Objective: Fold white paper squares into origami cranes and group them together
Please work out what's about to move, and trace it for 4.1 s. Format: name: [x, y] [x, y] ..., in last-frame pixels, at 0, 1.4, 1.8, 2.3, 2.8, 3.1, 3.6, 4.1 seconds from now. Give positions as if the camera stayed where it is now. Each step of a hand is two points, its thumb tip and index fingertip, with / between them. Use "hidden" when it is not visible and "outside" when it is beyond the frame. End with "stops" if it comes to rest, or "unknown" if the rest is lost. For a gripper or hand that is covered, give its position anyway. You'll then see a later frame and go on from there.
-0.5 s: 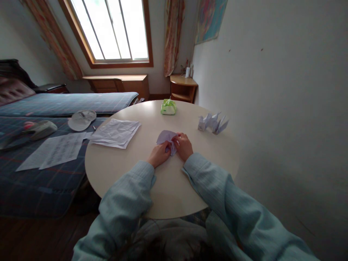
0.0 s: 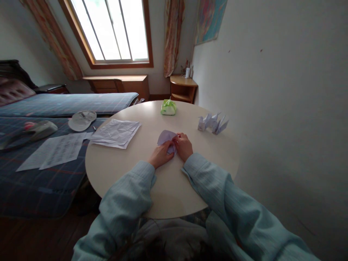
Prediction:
partly folded white origami paper: [167, 139] [167, 140] [166, 139] [165, 140] [164, 143] stops
left hand: [172, 153]/[174, 146] [175, 154]/[174, 152] [173, 151]/[173, 149] [171, 149]/[173, 148] [170, 146]/[167, 144] [169, 144]/[167, 146] [168, 146]/[167, 146] [166, 146]/[168, 142]
right hand: [175, 141]/[172, 141] [174, 141]/[171, 141] [176, 142]/[170, 138] [175, 142]/[176, 127] [170, 147]/[170, 136] [167, 149]/[167, 138] [165, 151]/[167, 138] [167, 148]/[165, 141]

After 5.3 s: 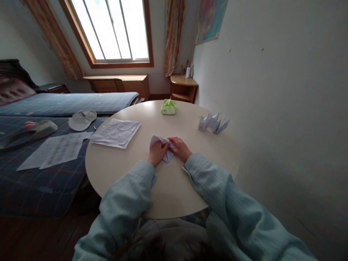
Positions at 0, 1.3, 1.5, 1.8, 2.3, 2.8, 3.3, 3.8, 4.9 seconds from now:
right hand: [168, 147]/[166, 140] [168, 148]/[166, 141] [168, 148]/[166, 141] [166, 152]/[166, 140] [165, 154]/[164, 139] [165, 154]/[164, 141] [165, 154]/[164, 140] [166, 153]/[164, 142] [170, 145]/[169, 144]

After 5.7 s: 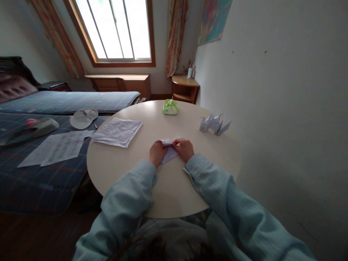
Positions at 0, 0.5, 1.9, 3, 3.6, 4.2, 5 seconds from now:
partly folded white origami paper: [169, 150] [169, 149] [170, 150] [170, 142] [171, 143] [172, 144] [174, 147]
left hand: [167, 146]/[164, 147] [167, 144]/[163, 146] [168, 143]/[170, 141] [162, 145]/[164, 139] [164, 144]/[167, 142] [167, 147]/[172, 145] [171, 150]/[175, 148]

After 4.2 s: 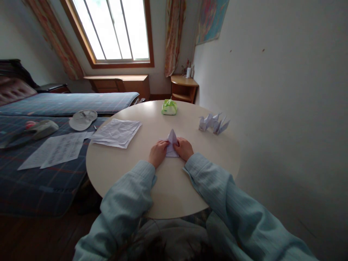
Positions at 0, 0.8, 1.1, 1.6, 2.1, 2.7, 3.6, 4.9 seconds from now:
partly folded white origami paper: [171, 144] [173, 147] [175, 146] [176, 146] [172, 150] stops
left hand: [167, 147]/[171, 145] [171, 150]/[174, 148] [172, 153]/[178, 148] [168, 157]/[179, 149] [165, 145]/[167, 141] [165, 146]/[165, 146] stops

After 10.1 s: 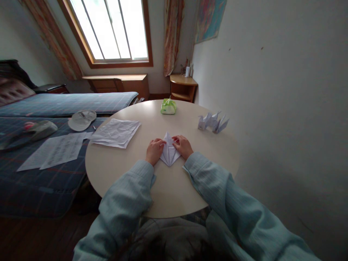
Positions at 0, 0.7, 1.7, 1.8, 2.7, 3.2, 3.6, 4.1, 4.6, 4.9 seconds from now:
partly folded white origami paper: [169, 149] [167, 146] [169, 143] [169, 143] [166, 138] [169, 142] stops
left hand: [163, 145]/[167, 144] [167, 147]/[165, 140] [175, 153]/[171, 141] [173, 154]/[171, 141] [160, 140]/[163, 143] [159, 141]/[158, 130] [165, 148]/[170, 144] [174, 153]/[170, 142] [172, 149]/[170, 143] [169, 150]/[170, 143]
right hand: [174, 143]/[171, 139] [177, 139]/[175, 135] [172, 142]/[175, 135] [172, 141]/[175, 135] [173, 135]/[173, 134] [175, 138]/[176, 135] [177, 141]/[177, 136] [174, 142]/[171, 140] [173, 140]/[171, 140] [173, 137]/[172, 141]

